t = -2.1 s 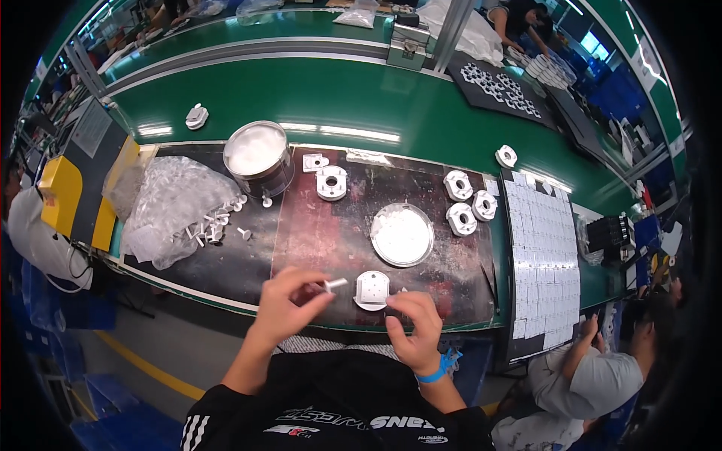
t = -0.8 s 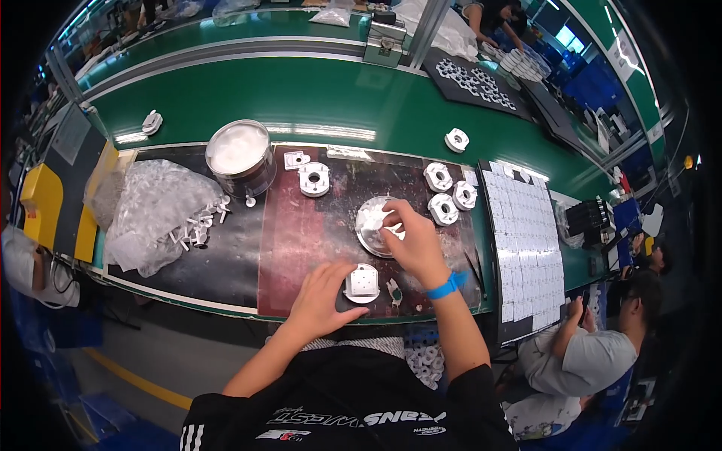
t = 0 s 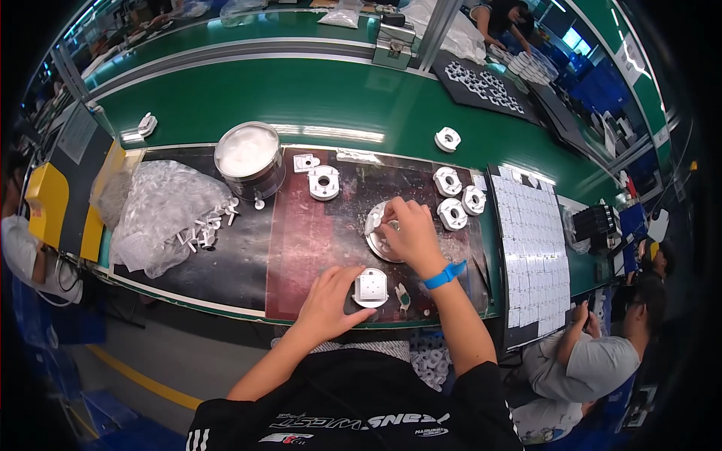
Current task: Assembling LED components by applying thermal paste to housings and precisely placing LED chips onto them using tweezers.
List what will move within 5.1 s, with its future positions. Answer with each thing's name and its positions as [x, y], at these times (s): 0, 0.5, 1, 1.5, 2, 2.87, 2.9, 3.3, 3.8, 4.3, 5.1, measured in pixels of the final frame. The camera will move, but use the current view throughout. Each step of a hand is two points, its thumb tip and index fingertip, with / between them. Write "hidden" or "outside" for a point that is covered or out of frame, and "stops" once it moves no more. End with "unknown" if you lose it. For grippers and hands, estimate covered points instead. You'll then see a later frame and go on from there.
white plastic pin with round head: [388, 225] [395, 240] [388, 263] [377, 271] [378, 272] [368, 276] [368, 270] [435, 126] [432, 114] [446, 121] [446, 121]
white housing with square LED board: [370, 288] [371, 288] [372, 296] [371, 304] [372, 304] [369, 296] [370, 290] [427, 142] [425, 129] [442, 134] [442, 134]
white round housing with center hole: [447, 139] [447, 139] [447, 139] [447, 139] [447, 139] [447, 139] [447, 139] [447, 139] [447, 139] [367, 113] [337, 268]
left hand: [371, 311]/[362, 268] [376, 310]/[365, 266] [372, 322]/[371, 288] [370, 331]/[372, 298] [370, 332]/[374, 299] [370, 326]/[367, 275] [371, 318]/[364, 263] [411, 169]/[403, 131] [396, 141]/[387, 105] [334, 137]/[333, 109] [320, 303]/[350, 245]
right hand: [384, 227]/[388, 216] [394, 246]/[399, 230] [391, 262]/[393, 252] [381, 270]/[382, 261] [381, 275]/[383, 264] [408, 283]/[404, 272] [415, 286]/[412, 276] [416, 300]/[416, 296] [412, 302]/[413, 302] stops

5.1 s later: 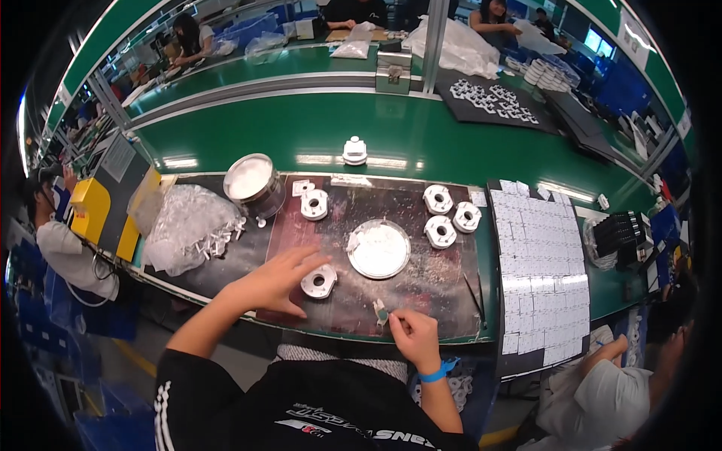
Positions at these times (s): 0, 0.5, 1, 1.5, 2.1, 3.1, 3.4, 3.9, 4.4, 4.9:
white round housing with center hole: [319, 281] [324, 283] [323, 283] [317, 274] [337, 286] [337, 293] stops
white plastic pin with round head: [262, 221] [262, 221] [262, 221] [262, 221] [262, 221] [262, 221] [262, 221] [265, 226] [342, 260] [347, 281]
left hand: [304, 312]/[330, 260] [321, 310]/[321, 261] [323, 283]/[316, 275] [318, 264]/[326, 257] [337, 303]/[330, 264] [343, 315]/[344, 269] [319, 289]/[315, 261] [267, 227]/[262, 224] [334, 263]/[333, 257] [339, 289]/[341, 279]
right hand: [391, 316]/[394, 317] [393, 317]/[395, 318] [395, 311]/[398, 312] [397, 307]/[401, 308] [395, 308]/[398, 309] [401, 308]/[403, 310] [402, 309]/[405, 312] [405, 308]/[408, 313] [394, 309]/[397, 303] [347, 288]/[351, 273]

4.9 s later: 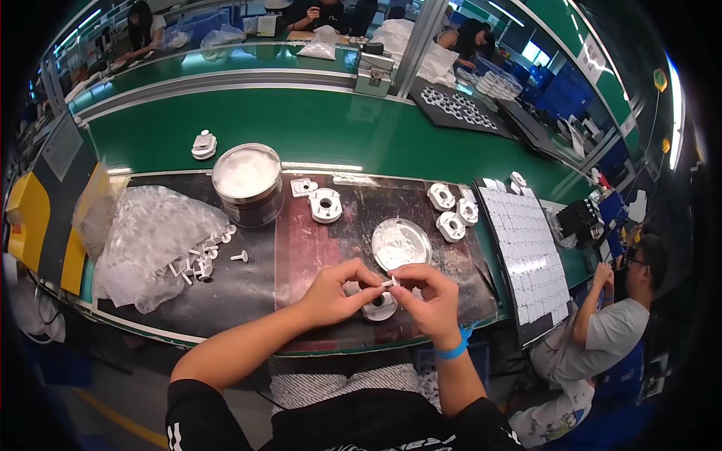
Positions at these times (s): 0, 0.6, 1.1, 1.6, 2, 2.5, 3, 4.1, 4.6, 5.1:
white round housing with center hole: [379, 303] [375, 290] [373, 301] [375, 304] [375, 303] [374, 300] [373, 301] [379, 304] [369, 298] [365, 278]
white plastic pin with round head: [388, 283] [417, 298] [412, 297] stops
white round housing with center hole: [518, 179] [518, 179] [518, 179] [518, 179] [518, 179] [518, 179] [518, 179] [405, 180] [405, 190] [405, 190]
left hand: [378, 294]/[376, 282] [370, 310]/[382, 270] [362, 323]/[379, 282] [364, 325]/[381, 285] [365, 325]/[380, 285] [366, 321]/[382, 282] [364, 321]/[380, 280] [371, 326]/[388, 285] [360, 319]/[377, 278] [352, 290]/[357, 240]
right hand: [391, 290]/[394, 273] [415, 302]/[420, 296] [426, 292]/[431, 288] [521, 284]/[522, 282] [517, 310]/[520, 307] [478, 263]/[478, 261] [475, 166]/[482, 158] [407, 191]/[404, 161] [453, 277]/[447, 275] [407, 309]/[411, 289]

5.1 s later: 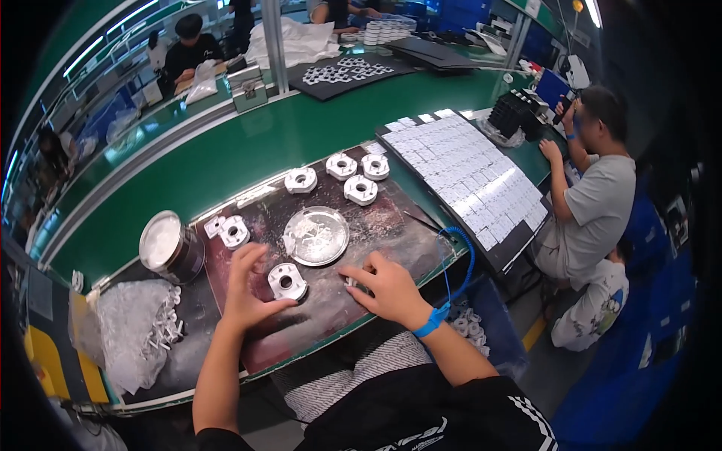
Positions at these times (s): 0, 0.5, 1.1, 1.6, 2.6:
white plastic pin with round head: [350, 282] [359, 262] [357, 266] [384, 248] [389, 198]
left hand: [286, 296]/[263, 251] [367, 363]/[372, 352] [431, 367]/[444, 360] [419, 355]/[421, 352] [438, 340]/[438, 337]
right hand: [353, 289]/[345, 270] [366, 264]/[363, 259] [365, 269]/[360, 262] [390, 247]/[387, 241] [392, 205]/[393, 196]

